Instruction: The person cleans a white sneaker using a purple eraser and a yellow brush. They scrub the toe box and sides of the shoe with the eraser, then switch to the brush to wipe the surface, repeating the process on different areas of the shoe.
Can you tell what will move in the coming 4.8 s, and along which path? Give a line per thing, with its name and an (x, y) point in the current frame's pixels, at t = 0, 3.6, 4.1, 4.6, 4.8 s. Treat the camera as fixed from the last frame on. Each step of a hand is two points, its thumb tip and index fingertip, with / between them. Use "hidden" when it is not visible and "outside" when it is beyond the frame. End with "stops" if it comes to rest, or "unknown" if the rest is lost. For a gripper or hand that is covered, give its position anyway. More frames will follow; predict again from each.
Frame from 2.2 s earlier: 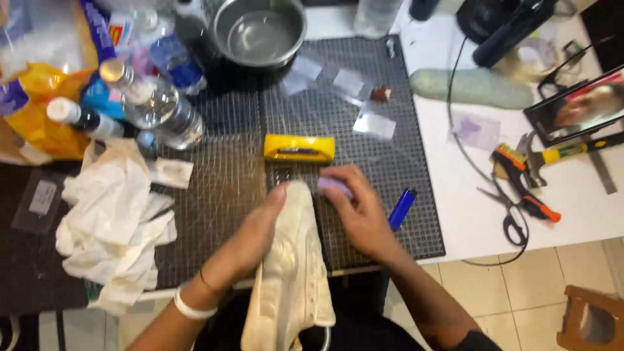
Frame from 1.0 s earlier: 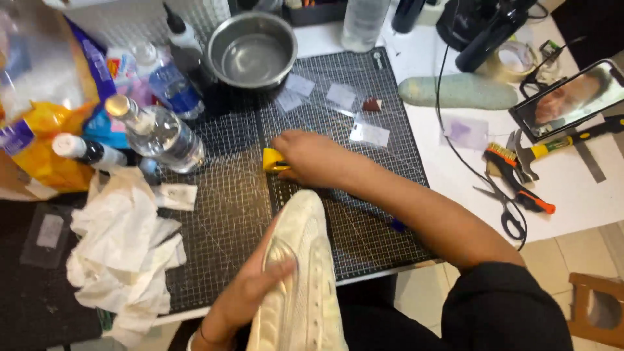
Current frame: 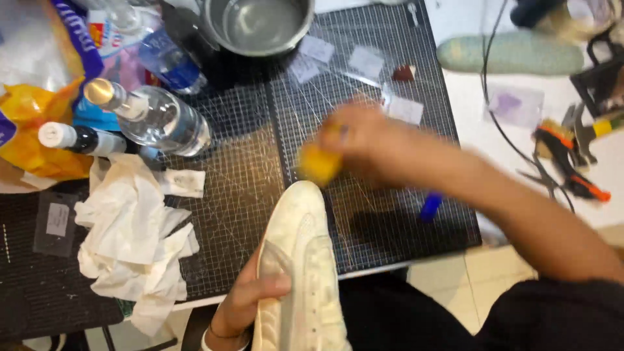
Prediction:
yellow brush: (324, 158) (368, 144) (381, 136) stops
right hand: (330, 187)/(315, 178) (364, 169)/(367, 120) (373, 152)/(377, 112) (372, 153)/(373, 114) (371, 153)/(371, 114)

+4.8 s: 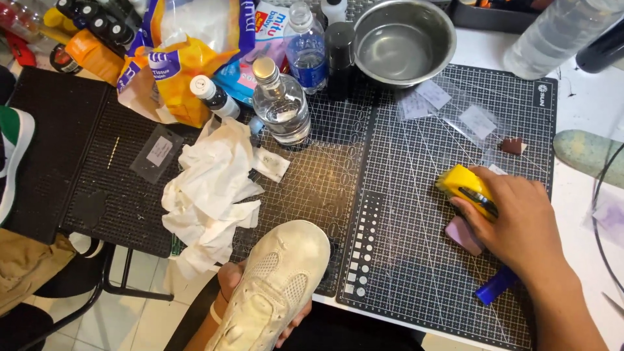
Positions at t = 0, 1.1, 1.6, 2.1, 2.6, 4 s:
white sneaker: hidden (312, 255) (317, 229) (318, 214) (307, 202) (297, 201)
purple eraser: (464, 236) (464, 236) (464, 236) (464, 236) (464, 226) (362, 231)
yellow brush: (472, 193) (470, 195) (476, 193) (516, 184) (489, 194) (489, 194)
right hand: (455, 206)/(471, 170) (456, 206)/(470, 171) (457, 208)/(472, 173) (495, 193)/(526, 162) (470, 223)/(484, 207) (359, 227)/(377, 204)

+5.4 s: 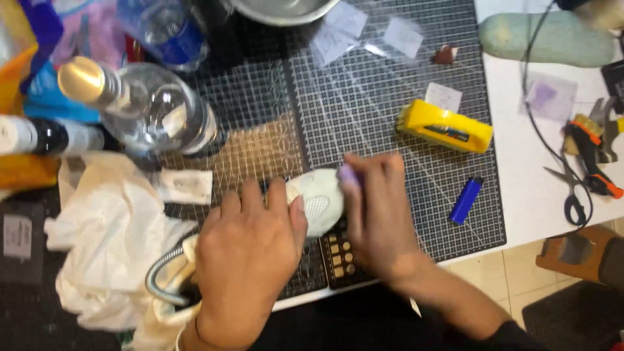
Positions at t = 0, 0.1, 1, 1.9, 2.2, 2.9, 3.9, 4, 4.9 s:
purple eraser: (349, 178) (327, 231) (348, 204) (328, 236) (324, 236) (354, 192) (374, 185) (351, 190) (338, 190)
left hand: (297, 197)/(274, 201) (293, 196)/(273, 201) (291, 195)/(267, 208) (289, 193)/(265, 209) (290, 197)/(267, 211) (295, 200)/(274, 186) (289, 201)/(278, 195) (291, 205)/(278, 199) (290, 198)/(275, 205)
right hand: (347, 195)/(345, 171) (341, 228)/(339, 197) (341, 221)/(347, 195) (335, 228)/(339, 202) (332, 229)/(328, 206) (344, 195)/(336, 189) (349, 186)/(352, 190) (329, 183)/(335, 190) (323, 179)/(330, 190)

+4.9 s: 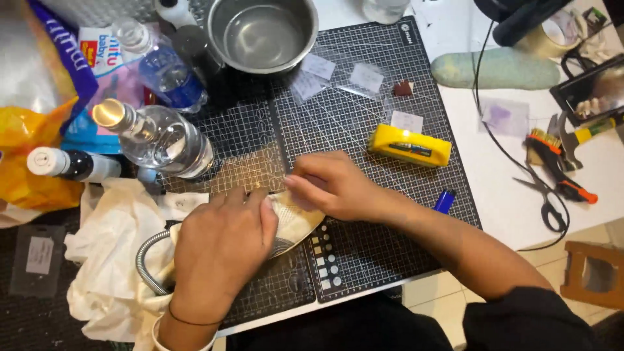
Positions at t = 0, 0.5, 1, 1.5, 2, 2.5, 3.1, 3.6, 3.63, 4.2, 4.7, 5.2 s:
white sneaker: (234, 244) (234, 237) (224, 237) (218, 239) (219, 238) (221, 236) (226, 239) (223, 238) (224, 239) (225, 236) (227, 239) (225, 235)
purple eraser: (304, 190) (308, 205) (286, 217) hidden hidden hidden hidden hidden hidden hidden (323, 206) (315, 209)
left hand: (265, 199)/(255, 209) (267, 197)/(255, 213) (263, 203)/(253, 216) (254, 195)/(248, 222) (251, 194)/(243, 221) (249, 191)/(239, 222) (251, 192)/(244, 225) (251, 191)/(242, 220) (251, 191)/(242, 220) (251, 190)/(241, 221) (252, 192)/(240, 224) (251, 194)/(243, 216)
right hand: (290, 181)/(300, 192) (294, 197)/(303, 201) (276, 213)/(281, 212) (289, 232)/(286, 223) (270, 230)/(273, 228) (272, 228)/(283, 231) (268, 224)/(281, 226) (263, 223)/(273, 226) (267, 227)/(278, 230) (292, 215)/(304, 224) (328, 189)/(323, 213) (321, 200)/(317, 222)

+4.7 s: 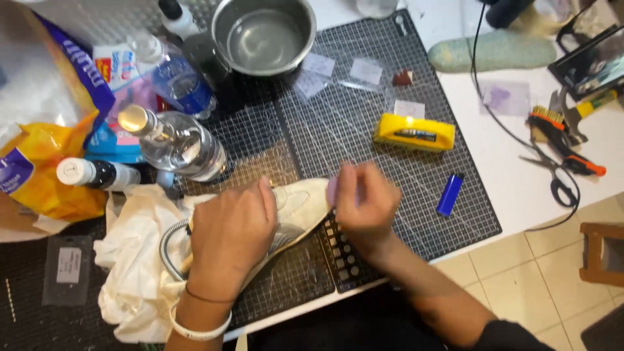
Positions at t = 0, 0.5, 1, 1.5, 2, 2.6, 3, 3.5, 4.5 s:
purple eraser: (337, 191) (329, 195) (311, 202) (298, 217) (335, 190) (331, 192) (340, 171) (346, 186) (340, 207)
right hand: (340, 174)/(337, 198) (335, 185)/(332, 207) (313, 182)/(315, 204) (310, 195)/(310, 211) (341, 171)/(336, 193) (330, 162)/(333, 187) (335, 157)/(335, 178) (345, 172)/(343, 196) (352, 191)/(345, 208)

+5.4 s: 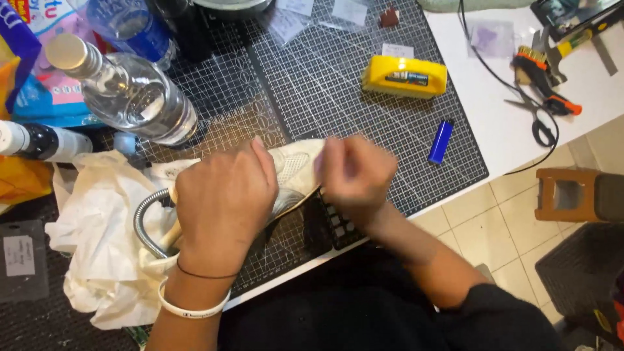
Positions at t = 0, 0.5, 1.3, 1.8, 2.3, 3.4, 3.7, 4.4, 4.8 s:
purple eraser: (327, 166) (314, 179) (311, 144) (342, 132) (353, 147) (355, 141) (349, 156) (346, 139) (335, 146)
right hand: (328, 141)/(336, 167) (318, 151)/(326, 178) (300, 113)/(320, 138) (335, 108)/(339, 137) (352, 116)/(353, 140) (358, 128)/(354, 159) (351, 133)/(348, 157) (339, 124)/(345, 151) (331, 133)/(346, 160)

